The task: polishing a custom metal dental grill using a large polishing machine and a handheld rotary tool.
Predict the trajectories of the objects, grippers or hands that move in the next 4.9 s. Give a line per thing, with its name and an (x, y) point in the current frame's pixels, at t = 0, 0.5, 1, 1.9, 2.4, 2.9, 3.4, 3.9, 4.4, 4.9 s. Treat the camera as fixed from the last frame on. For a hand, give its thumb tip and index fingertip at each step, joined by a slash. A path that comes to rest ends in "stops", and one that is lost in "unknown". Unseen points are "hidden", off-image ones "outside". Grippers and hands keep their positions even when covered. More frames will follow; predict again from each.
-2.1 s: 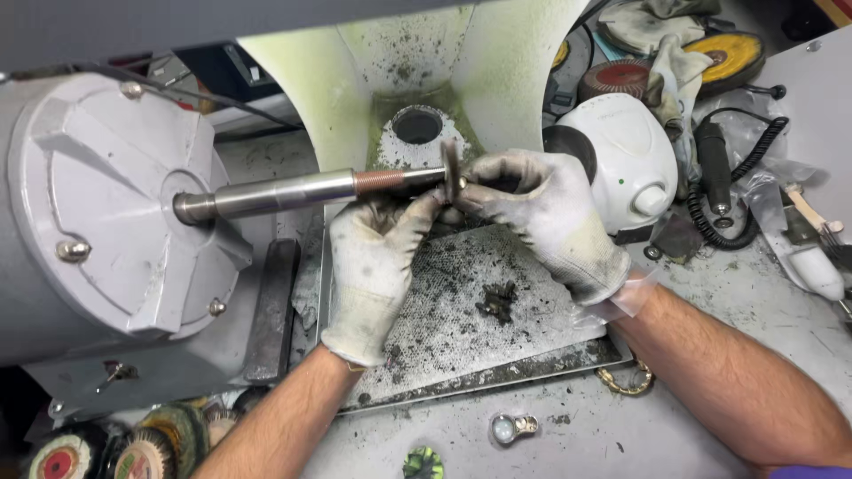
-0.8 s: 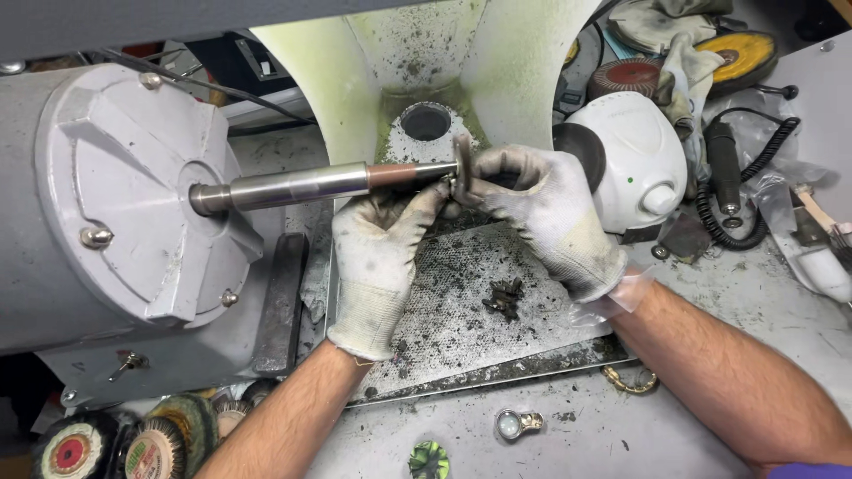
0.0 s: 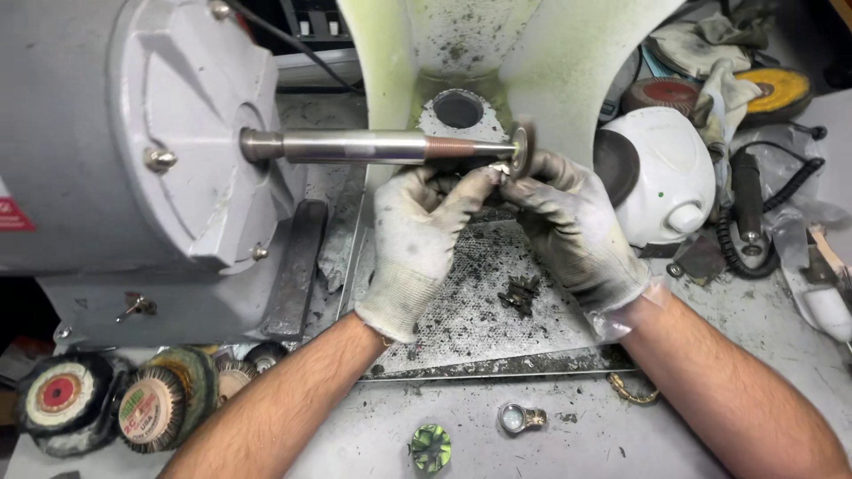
gold dental grill: (502, 172) (505, 170) (506, 166) (496, 192) (495, 201) (503, 193) (502, 170) stops
left hand: (497, 160)/(477, 151) (490, 148)/(476, 132) (482, 154)/(471, 138) (479, 188)/(474, 166) (487, 200)/(489, 186) (485, 199)/(478, 186) (464, 173)/(492, 165) (471, 165)/(497, 153) (480, 172)/(491, 156) (497, 171)/(498, 156)
right hand: (505, 184)/(513, 174) (492, 181)/(499, 173) (503, 178)/(508, 171) (496, 200)/(506, 190) (503, 205)/(503, 194) (518, 197)/(510, 185) (525, 171)/(521, 171) (536, 170)/(525, 163) (533, 169)/(520, 162) (535, 174)/(525, 154)

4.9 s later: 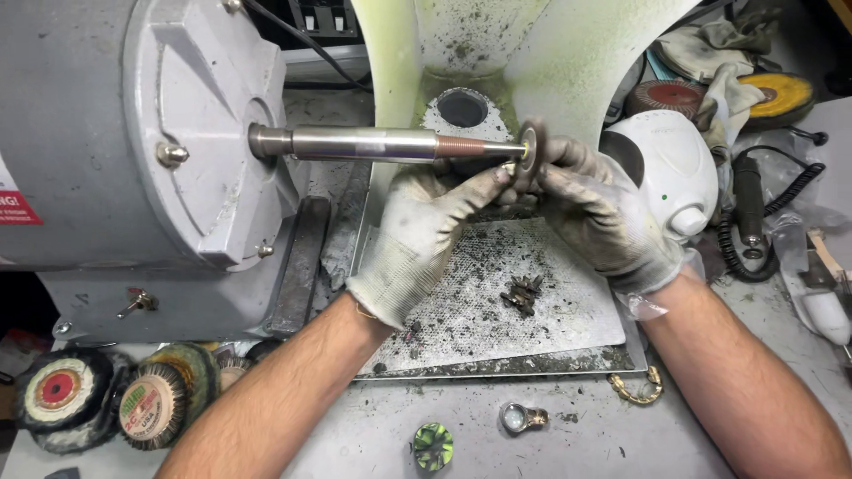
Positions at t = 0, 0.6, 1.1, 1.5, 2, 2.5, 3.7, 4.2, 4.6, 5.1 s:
gold dental grill: (511, 169) (532, 194) (521, 187) (512, 174) (513, 167) (509, 166) (528, 205) (514, 190) (505, 171) (509, 166)
left hand: (508, 171)/(508, 156) (510, 204)/(516, 190) (498, 182)/(504, 164) (496, 176)/(505, 153) (503, 171)/(504, 153) (497, 167)/(509, 155) (506, 218)/(499, 200) (497, 201)/(503, 183) (500, 174)/(504, 165) (504, 168)/(508, 153)
right hand: (544, 175)/(535, 154) (552, 200)/(540, 188) (538, 197)/(527, 185) (542, 179)/(530, 160) (541, 174)/(539, 157) (536, 172)/(523, 159) (545, 210)/(539, 193) (525, 204)/(519, 180) (526, 180)/(519, 173) (528, 172)/(519, 159)

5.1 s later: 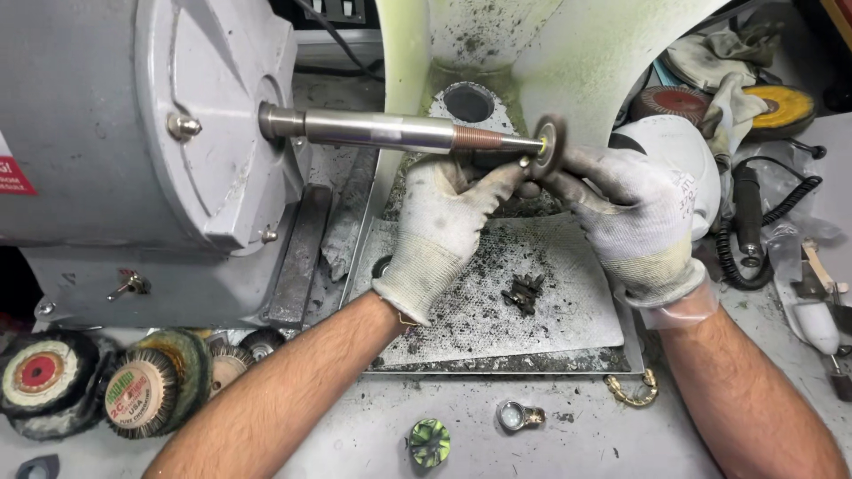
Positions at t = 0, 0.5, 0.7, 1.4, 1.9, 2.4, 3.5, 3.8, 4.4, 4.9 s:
gold dental grill: (527, 164) (531, 165) (529, 163) (526, 157) (529, 175) (544, 221) (535, 179) (535, 180) (535, 188) (536, 189)
left hand: (523, 165)/(527, 150) (529, 166)/(528, 155) (524, 164)/(521, 149) (520, 158)/(519, 142) (521, 181)/(519, 167) (535, 223)/(526, 210) (527, 176)/(530, 162) (524, 182)/(521, 166) (524, 183)/(524, 174) (523, 184)/(521, 176)
right hand: (546, 171)/(537, 157) (543, 180)/(546, 165) (539, 180)/(539, 167) (546, 179)/(545, 158) (547, 187)/(553, 166) (560, 228)/(561, 193) (532, 189)/(547, 195) (538, 198)/(550, 183) (533, 204)/(551, 193) (534, 205)/(552, 194)

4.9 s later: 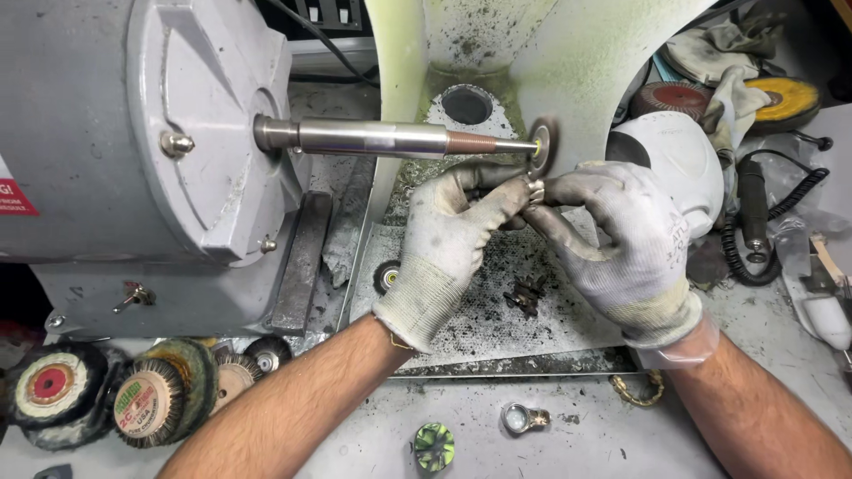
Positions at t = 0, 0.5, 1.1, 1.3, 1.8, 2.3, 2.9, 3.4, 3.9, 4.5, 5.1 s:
gold dental grill: (535, 190) (532, 185) (532, 186) (535, 189) (532, 188) (536, 190) (533, 186) (534, 189) (551, 217) (560, 232) (539, 188)
left hand: (522, 185)/(520, 177) (519, 189)/(516, 181) (520, 186)/(516, 171) (524, 185)/(521, 172) (521, 182)/(517, 173) (524, 184)/(522, 177) (524, 184)/(528, 180) (525, 179)/(526, 170) (546, 217)/(541, 211) (548, 227)/(548, 222) (532, 198)/(532, 192)
right hand: (533, 207)/(551, 195) (530, 203)/(550, 188) (531, 202)/(550, 186) (533, 205)/(547, 190) (529, 201)/(541, 187) (534, 205)/(543, 187) (531, 209)/(552, 195) (529, 204)/(548, 192) (549, 243)/(554, 214) (552, 249)/(558, 224) (530, 207)/(540, 198)

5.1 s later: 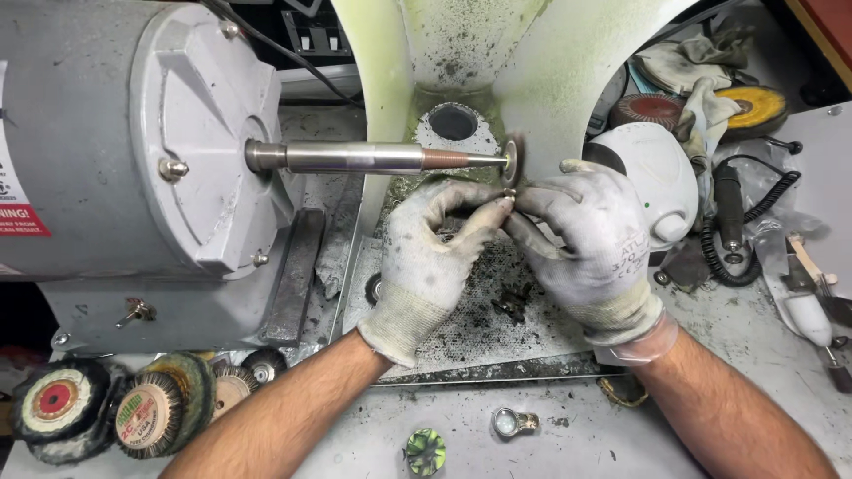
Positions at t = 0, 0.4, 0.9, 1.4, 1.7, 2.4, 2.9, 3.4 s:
gold dental grill: (511, 196) (506, 193) (510, 195) (505, 193) (504, 189) (508, 191) (507, 217) (527, 245)
left hand: (505, 205)/(505, 199) (502, 189)/(507, 184) (507, 198)/(510, 199) (502, 192)/(505, 185) (499, 189)/(504, 187) (503, 194)/(506, 187) (511, 227)/(510, 189) (524, 255)/(514, 227)
right hand: (504, 213)/(513, 204) (509, 203)/(519, 193) (510, 208)/(521, 197) (507, 203)/(517, 192) (503, 202)/(514, 199) (509, 205)/(520, 194) (516, 238)/(518, 218) (541, 254)/(547, 226)

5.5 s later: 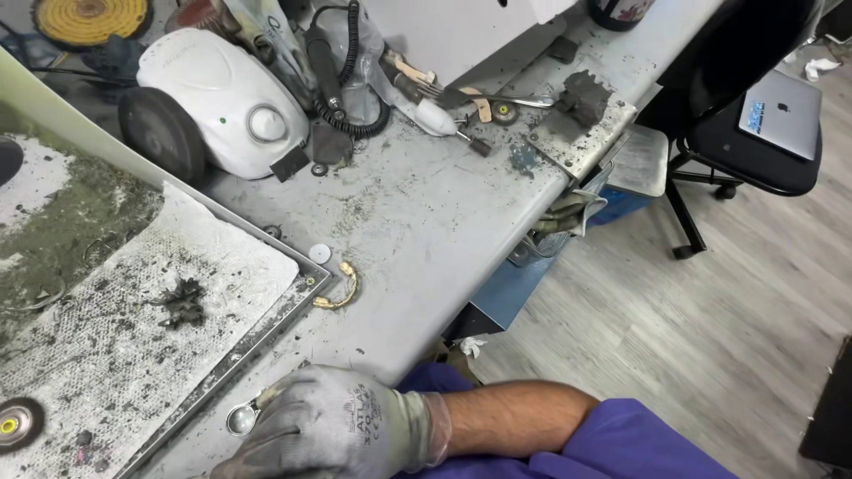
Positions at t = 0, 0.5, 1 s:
right hand: outside/(243, 466) (270, 472)/(226, 458) outside

